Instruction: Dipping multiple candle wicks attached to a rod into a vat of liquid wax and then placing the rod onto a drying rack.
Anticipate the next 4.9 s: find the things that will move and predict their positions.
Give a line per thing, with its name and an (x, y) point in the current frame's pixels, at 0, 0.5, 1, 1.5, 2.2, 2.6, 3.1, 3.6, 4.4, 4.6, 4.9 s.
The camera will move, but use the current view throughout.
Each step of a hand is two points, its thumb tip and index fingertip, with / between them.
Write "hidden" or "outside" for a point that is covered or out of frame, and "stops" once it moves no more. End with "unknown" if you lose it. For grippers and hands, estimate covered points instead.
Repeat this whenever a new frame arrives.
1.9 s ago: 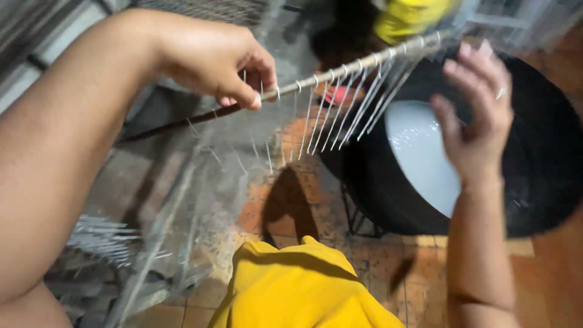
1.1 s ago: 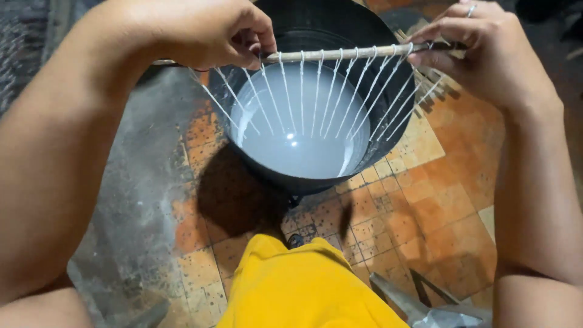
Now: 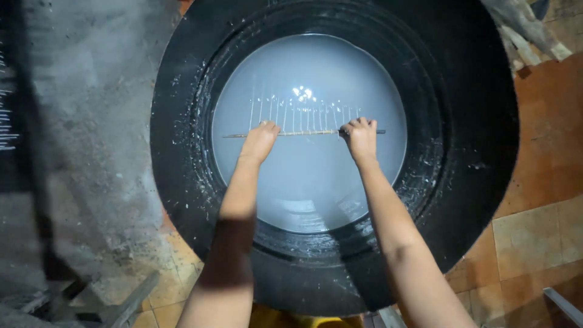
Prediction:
wooden rod with hanging candle wicks: (305, 132) (306, 134) (309, 143) (317, 153) (382, 321) (406, 315) (402, 281) (352, 123) (305, 143) stops
left hand: (272, 134)/(274, 135) (273, 134)/(276, 137) (275, 143)/(277, 146) (273, 150)/(271, 149) outside/(212, 313) outside/(256, 294) (263, 314)/(262, 271) (282, 127)/(279, 117) (274, 145)/(273, 145) stops
right hand: (341, 136)/(344, 133) (338, 136)/(342, 134) (342, 146)/(345, 143) (372, 157)/(379, 150) outside outside outside (434, 135)/(450, 118) (336, 144)/(340, 142) (335, 149)/(341, 145) (341, 150)/(345, 145)

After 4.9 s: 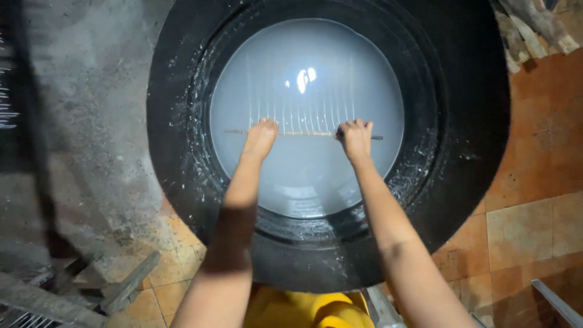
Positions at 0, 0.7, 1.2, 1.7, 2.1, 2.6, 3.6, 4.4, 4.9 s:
wooden rod with hanging candle wicks: (304, 133) (358, 169) (375, 222) (365, 203) (328, 76) (306, 104) (310, 142) (421, 267) outside
left hand: (273, 129)/(273, 132) (270, 176)/(255, 166) (244, 256)/(235, 227) (293, 218)/(289, 186) (281, 77)/(279, 71) (280, 100)/(277, 102) (278, 142)/(274, 140) (313, 287)/(294, 274) outside
right hand: (338, 139)/(342, 135) (486, 192)/(500, 169) (552, 230)/(573, 207) (505, 229)/(510, 209) (387, 82)/(406, 68) (342, 111)/(348, 106) (345, 150)/(351, 145) outside outside

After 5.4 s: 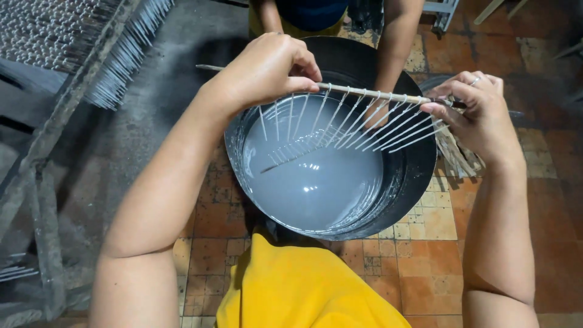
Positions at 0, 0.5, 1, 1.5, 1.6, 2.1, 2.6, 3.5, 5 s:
wooden rod with hanging candle wicks: (351, 92) (345, 123) (336, 147) (347, 138) (338, 146) (339, 146) (323, 127) (306, 162) (338, 96)
left hand: (317, 91)/(317, 81) (255, 116)/(259, 102) (212, 107)/(197, 106) (247, 130)/(229, 132) (245, 132)/(223, 134) (312, 140)/(313, 139) (299, 125)/(299, 122) (290, 161)/(289, 160) (308, 89)/(305, 82)
right hand: (424, 115)/(429, 98) (434, 146)/(441, 131) (424, 174)/(432, 163) (422, 175)/(431, 163) (423, 174)/(431, 165) (397, 165)/(402, 159) (346, 132)/(356, 128) (327, 167)/(332, 166) (382, 112)/(386, 102)

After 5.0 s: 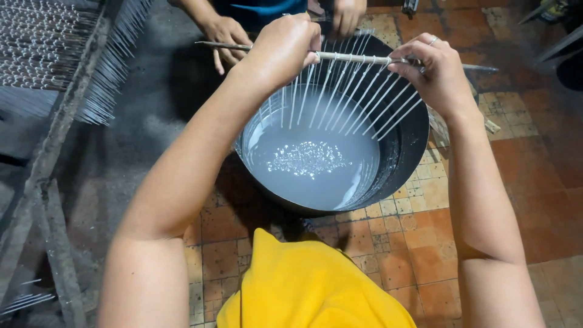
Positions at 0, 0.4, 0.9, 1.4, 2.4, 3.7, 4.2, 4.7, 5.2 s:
wooden rod with hanging candle wicks: (346, 60) (337, 68) (345, 92) (335, 134) (313, 164) (327, 68) (134, 97) outside outside
left hand: (316, 59)/(313, 53) (313, 73)/(309, 50) (308, 96)/(308, 87) (310, 137)/(308, 133) (292, 162)/(291, 163) (296, 79)/(287, 75) (102, 119)/(82, 119) outside outside
right hand: (389, 68)/(392, 58) (384, 76)/(388, 65) (388, 100)/(390, 91) (363, 138)/(365, 133) (330, 164)/(332, 162) (346, 126)/(338, 119) (195, 220)/(195, 221) (84, 283)/(95, 274) (67, 228)/(63, 227)

